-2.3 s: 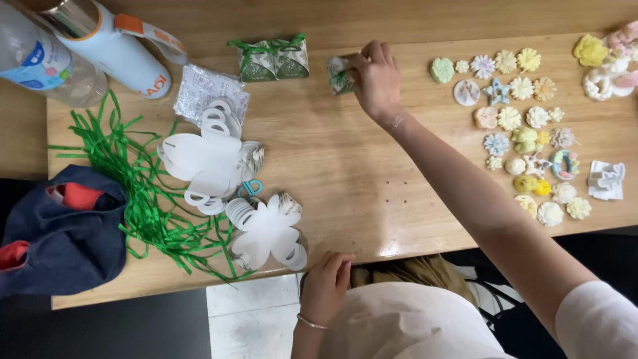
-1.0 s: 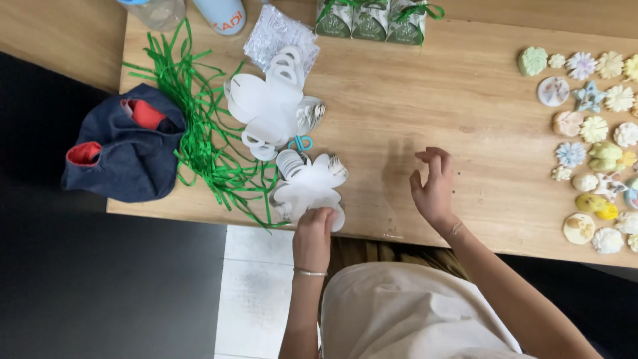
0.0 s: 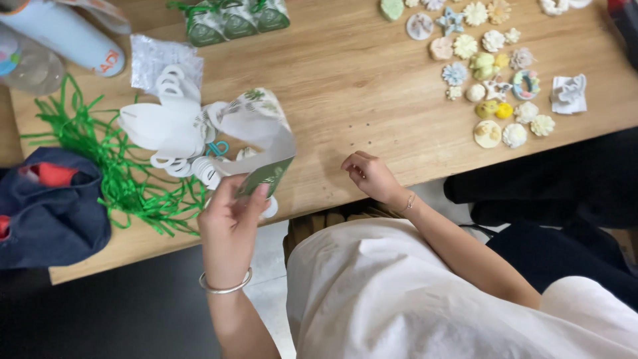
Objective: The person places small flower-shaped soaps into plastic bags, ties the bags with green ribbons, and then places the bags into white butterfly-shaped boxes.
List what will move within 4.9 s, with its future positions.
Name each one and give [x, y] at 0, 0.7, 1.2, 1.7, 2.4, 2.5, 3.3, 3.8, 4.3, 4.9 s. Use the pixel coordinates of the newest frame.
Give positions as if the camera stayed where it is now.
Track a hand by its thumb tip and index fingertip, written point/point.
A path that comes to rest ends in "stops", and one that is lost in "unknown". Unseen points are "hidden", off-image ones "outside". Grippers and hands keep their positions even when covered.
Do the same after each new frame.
white butterfly-shaped folding box: [259, 140] [343, 143] [343, 141] [325, 133] [326, 130] [326, 130] [322, 132] [328, 142] stops
small printed plastic bag: [166, 65] [166, 65] [166, 65] [166, 65] [152, 48] [154, 48] [241, 51] [318, 130] [325, 138] [331, 160]
left hand: [259, 185]/[254, 174] [357, 182]/[349, 172] [348, 195]/[348, 168] [204, 79]/[200, 74] [174, 49]/[170, 44] [174, 46]/[165, 41] [217, 58]/[216, 55] [281, 96]/[323, 104] [322, 139]/[323, 133] [328, 167]/[324, 134]
right hand: [354, 171]/[346, 168] [354, 155]/[345, 146] [337, 167]/[330, 137] [345, 155]/[337, 149] [346, 155]/[339, 151] [346, 154]/[339, 150] [340, 133]/[334, 125] [322, 145]/[318, 107] [324, 151]/[327, 110] [344, 121]/[343, 123]

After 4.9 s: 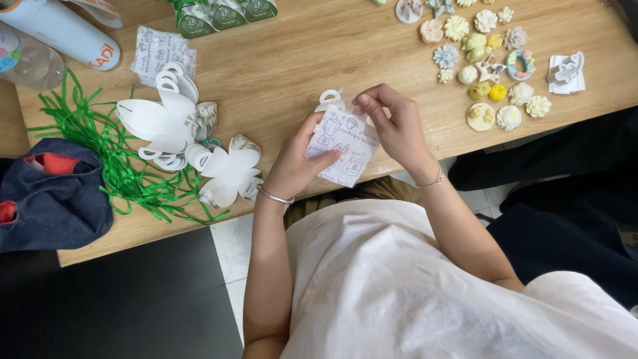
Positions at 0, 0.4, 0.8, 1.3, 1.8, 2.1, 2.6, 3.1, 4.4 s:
small printed plastic bag: [344, 146] [333, 159] [330, 106] [345, 117] [363, 118] [364, 149] [336, 148] [332, 153] [343, 154]
pale green flower soap: outside outside outside outside outside outside outside outside [389, 41]
left hand: [341, 153]/[336, 117] [332, 134]/[327, 120] [341, 120]/[332, 124] [343, 128]/[336, 130] [378, 158]/[369, 154] [367, 194]/[369, 120] [343, 161]/[334, 124] [345, 170]/[318, 119] [355, 174]/[330, 118]
right hand: [359, 103]/[357, 106] [338, 130]/[338, 124] [341, 129]/[335, 118] [357, 131]/[364, 116] [354, 140]/[354, 118] [350, 169]/[354, 142] [397, 85]/[387, 74] outside [414, 40]/[411, 20]

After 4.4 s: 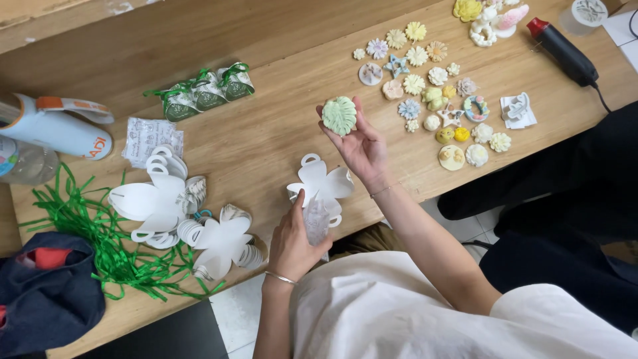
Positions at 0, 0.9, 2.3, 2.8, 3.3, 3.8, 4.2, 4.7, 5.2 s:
small printed plastic bag: [316, 220] [306, 231] [303, 232] [299, 224] [292, 200] [292, 200] [302, 199] [288, 201] [278, 201]
pale green flower soap: [339, 116] [333, 118] [335, 145] [334, 157] [316, 170] [302, 177] [312, 192] [313, 184] [299, 190]
left hand: [331, 236]/[299, 188] [320, 244]/[288, 200] [317, 246]/[286, 204] [313, 241]/[282, 199] [304, 222]/[271, 170] [305, 225]/[270, 161] [312, 230]/[281, 161] [278, 187]/[207, 172] [279, 201]/[276, 191]
right hand: [361, 112]/[355, 95] [357, 110]/[319, 124] [359, 140]/[333, 130] [356, 161]/[337, 139] [326, 155]/[316, 164] [317, 170]/[316, 173] [320, 180]/[319, 180] [320, 177]/[316, 176] [317, 203]/[304, 179]

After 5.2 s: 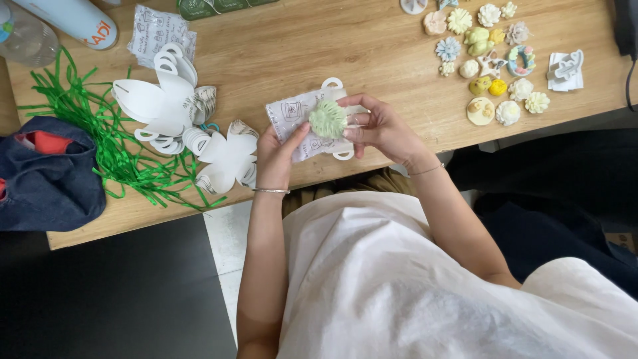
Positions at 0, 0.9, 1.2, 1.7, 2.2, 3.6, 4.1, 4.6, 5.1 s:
small printed plastic bag: [304, 125] [317, 119] [321, 115] [341, 132] [341, 124] [353, 133] [350, 144] [340, 147] [343, 147]
pale green flower soap: [328, 119] [307, 120] [312, 124] [339, 145] [341, 133] [355, 142] [351, 144] [342, 145] [345, 146]
left hand: [305, 126]/[303, 115] [325, 125]/[320, 112] [330, 125]/[326, 113] [338, 129]/[336, 109] [320, 116]/[327, 120] [355, 150]/[348, 117] [350, 154]/[345, 133] [343, 151]/[337, 135] [344, 155]/[331, 141]
right hand: [347, 133]/[337, 106] [346, 132]/[332, 109] [342, 130]/[335, 120] [361, 129]/[359, 127] [365, 106]/[382, 58] [371, 109]/[373, 101] [367, 121]/[367, 109] [353, 125]/[344, 128] [358, 128]/[348, 129]

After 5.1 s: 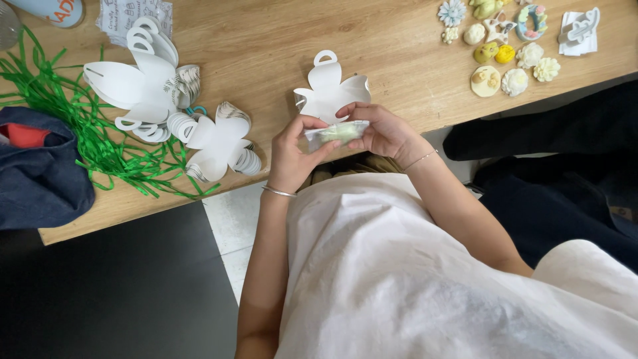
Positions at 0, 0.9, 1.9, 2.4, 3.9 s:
white butterfly-shaped folding box: [331, 95] [331, 95] [328, 98] [334, 105] [323, 105]
small printed plastic bag: [337, 134] [355, 98] [347, 103] [336, 104] hidden
pale green flower soap: [339, 133] [353, 99] [348, 105] [336, 106] hidden
left hand: [338, 143]/[323, 128] [316, 102]/[294, 82] [331, 84]/[328, 90] [329, 105]/[316, 68] [326, 106]/[315, 95]
right hand: [351, 113]/[342, 114] [351, 97]/[350, 86] [350, 108]/[343, 97] [337, 108]/[338, 98] [331, 104]/[326, 101]

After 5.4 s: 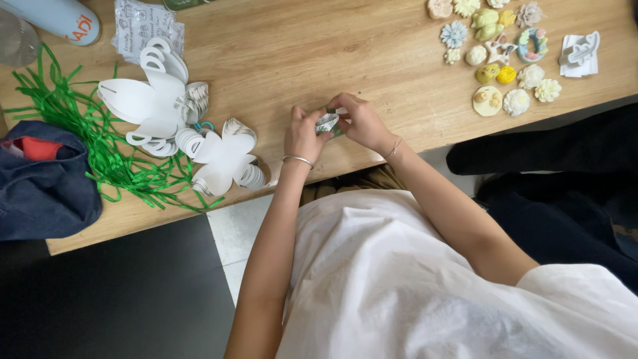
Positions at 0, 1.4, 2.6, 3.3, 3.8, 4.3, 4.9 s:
white butterfly-shaped folding box: [328, 124] [325, 124] [314, 129] [303, 121] [330, 127] [340, 133] [343, 132]
green ribbon strand: hidden hidden hidden [204, 87] [373, 141] [355, 173] [355, 171]
left hand: [330, 136]/[324, 110] [329, 129]/[313, 120] [106, 120]/[102, 126] [244, 123]/[244, 123] [365, 184]/[358, 182] [329, 122]/[334, 113] [336, 126]/[338, 118]
right hand: [341, 120]/[332, 105] [332, 131]/[330, 118] [315, 132]/[312, 125] [298, 132]/[294, 115] [380, 131]/[369, 129] [359, 149]/[353, 150] [351, 152]/[346, 156]

